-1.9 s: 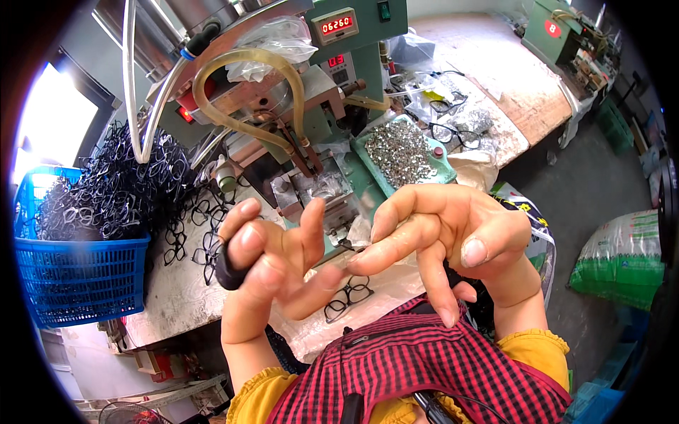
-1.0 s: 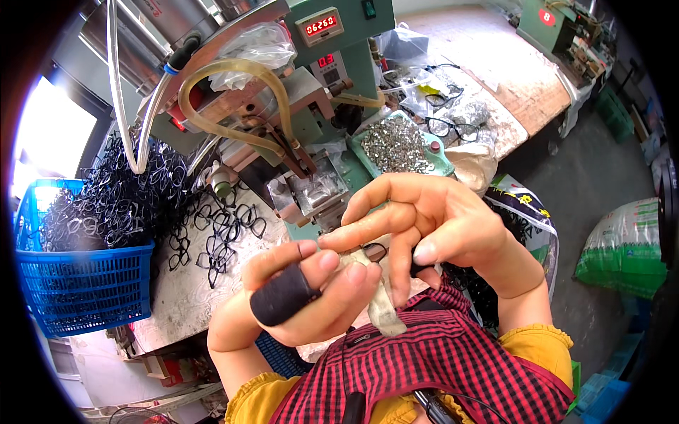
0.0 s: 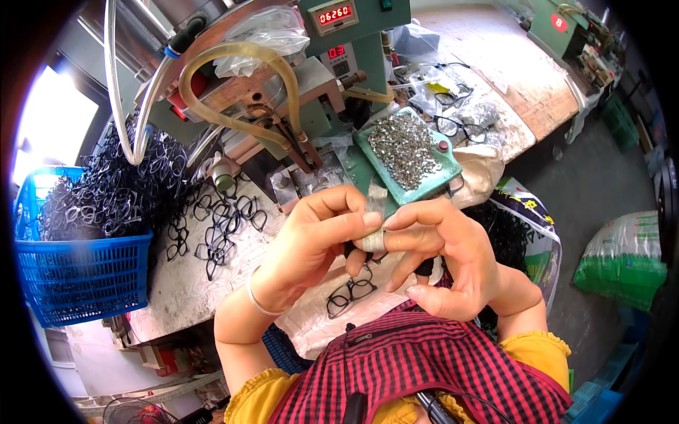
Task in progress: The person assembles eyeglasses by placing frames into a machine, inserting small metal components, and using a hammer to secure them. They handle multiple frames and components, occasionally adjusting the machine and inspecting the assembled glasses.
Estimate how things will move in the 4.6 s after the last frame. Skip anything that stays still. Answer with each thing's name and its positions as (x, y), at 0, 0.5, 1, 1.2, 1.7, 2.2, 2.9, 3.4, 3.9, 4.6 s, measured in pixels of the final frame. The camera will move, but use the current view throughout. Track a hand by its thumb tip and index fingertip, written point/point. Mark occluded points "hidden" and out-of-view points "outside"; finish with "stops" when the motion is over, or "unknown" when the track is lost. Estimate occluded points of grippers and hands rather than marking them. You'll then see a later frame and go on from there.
strip of grey finger tape: (373, 220) (387, 226) (364, 217) (346, 224) (319, 223) (312, 247) (340, 232) (354, 228) hidden hidden
left hand: (372, 213)/(364, 224) (341, 191)/(355, 226) (338, 248)/(355, 257) (327, 258)/(342, 264) (311, 253)/(327, 253) (302, 253)/(307, 237) (333, 220)/(342, 216) (334, 242)/(323, 215) (302, 256)/(299, 258) (201, 219)/(201, 219)
right hand: (416, 291)/(387, 223) (489, 198)/(371, 199) (482, 167)/(376, 165) (475, 181)/(367, 172) (461, 175)/(359, 176) (397, 287)/(338, 244) (378, 294)/(353, 253) (385, 278)/(375, 257) (427, 211)/(426, 194) (416, 155)/(412, 150)

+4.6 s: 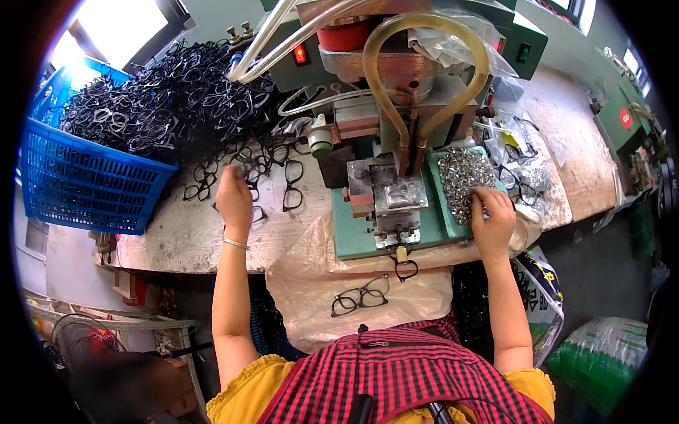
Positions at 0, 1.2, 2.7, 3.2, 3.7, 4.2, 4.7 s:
black eyeglass frame: (242, 182) (398, 236) (390, 283) stops
black eyeglass frame: hidden (376, 290) (277, 212) (350, 290) (395, 241) (354, 290) (354, 290)
left hand: (239, 173)/(238, 172) (408, 252)/(407, 249) (280, 208)/(295, 208) (363, 245)/(388, 248) (407, 224)/(418, 236) (332, 170)/(287, 142) (286, 205)/(273, 201)
right hand: (478, 196)/(476, 190) (450, 187)/(451, 182) (418, 186)/(431, 158) (408, 204)/(427, 157) (466, 191)/(471, 185) (469, 182)/(469, 175) (470, 182)/(473, 177)

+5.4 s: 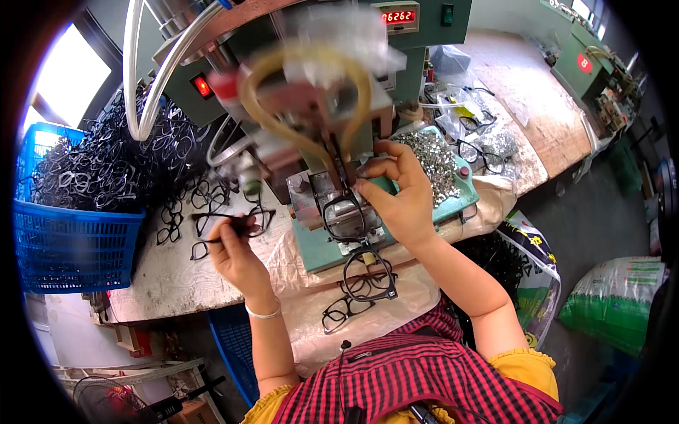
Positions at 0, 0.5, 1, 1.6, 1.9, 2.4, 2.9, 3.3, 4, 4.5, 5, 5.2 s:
black eyeglass frame: (233, 222) (339, 269) (360, 248) (357, 248) (357, 248) (357, 248) (357, 248) (357, 248) hidden hidden hidden hidden
black eyeglass frame: (206, 249) (206, 249) (206, 249) (206, 249) (219, 255) (233, 264) (302, 253) (254, 242) (357, 253) stops
black eyeglass frame: hidden hidden hidden hidden hidden hidden hidden hidden hidden hidden (229, 244) (255, 246)
left hand: (221, 230)/(226, 223) (336, 250)/(336, 248) (351, 257)/(353, 246) (184, 191)/(174, 197) (220, 252)/(217, 265) (222, 237)/(227, 248) (292, 264)/(289, 253) (265, 237)/(271, 228) (312, 250)/(294, 237) (201, 185)/(183, 183) (232, 245)/(227, 248) (252, 235)/(254, 242)
right hand: (361, 186)/(373, 150) (405, 183)/(407, 164) (435, 170)/(432, 163) (421, 164)/(419, 156) (446, 187)/(445, 180) (361, 185)/(369, 146) (353, 205)/(362, 154) (378, 192)/(357, 152) (425, 173)/(428, 168) (437, 174)/(431, 167) (429, 194)/(426, 184) (376, 183)/(379, 155)

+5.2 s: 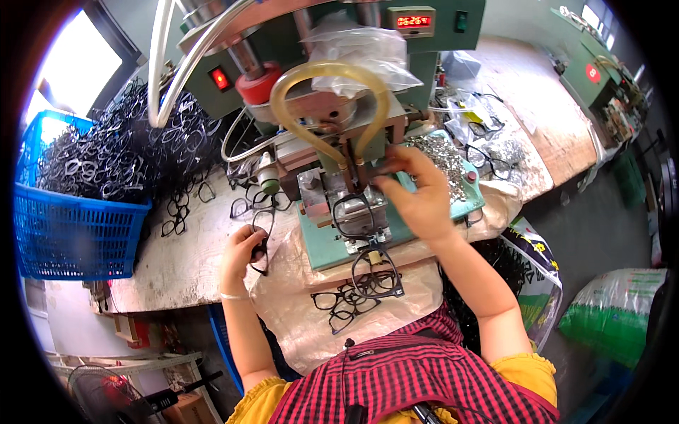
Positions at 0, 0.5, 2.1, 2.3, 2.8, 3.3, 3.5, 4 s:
black eyeglass frame: (261, 242) (234, 181) (403, 282) stops
black eyeglass frame: hidden hidden (232, 235) (241, 215) (222, 211) (231, 218) (232, 217) (227, 239)
left hand: (259, 231)/(260, 237) (223, 191)/(228, 172) (247, 228)/(245, 234) (240, 217)/(241, 224) (222, 211)/(223, 195) (226, 229)/(231, 217) (230, 218)/(234, 203) (222, 245)/(226, 227)
right hand: (385, 183)/(388, 156) (362, 201)/(370, 154) (455, 193)/(455, 185) (404, 189)/(403, 173) (360, 186)/(372, 147) (351, 190)/(370, 148) (355, 194)/(373, 151) (357, 190)/(364, 174)

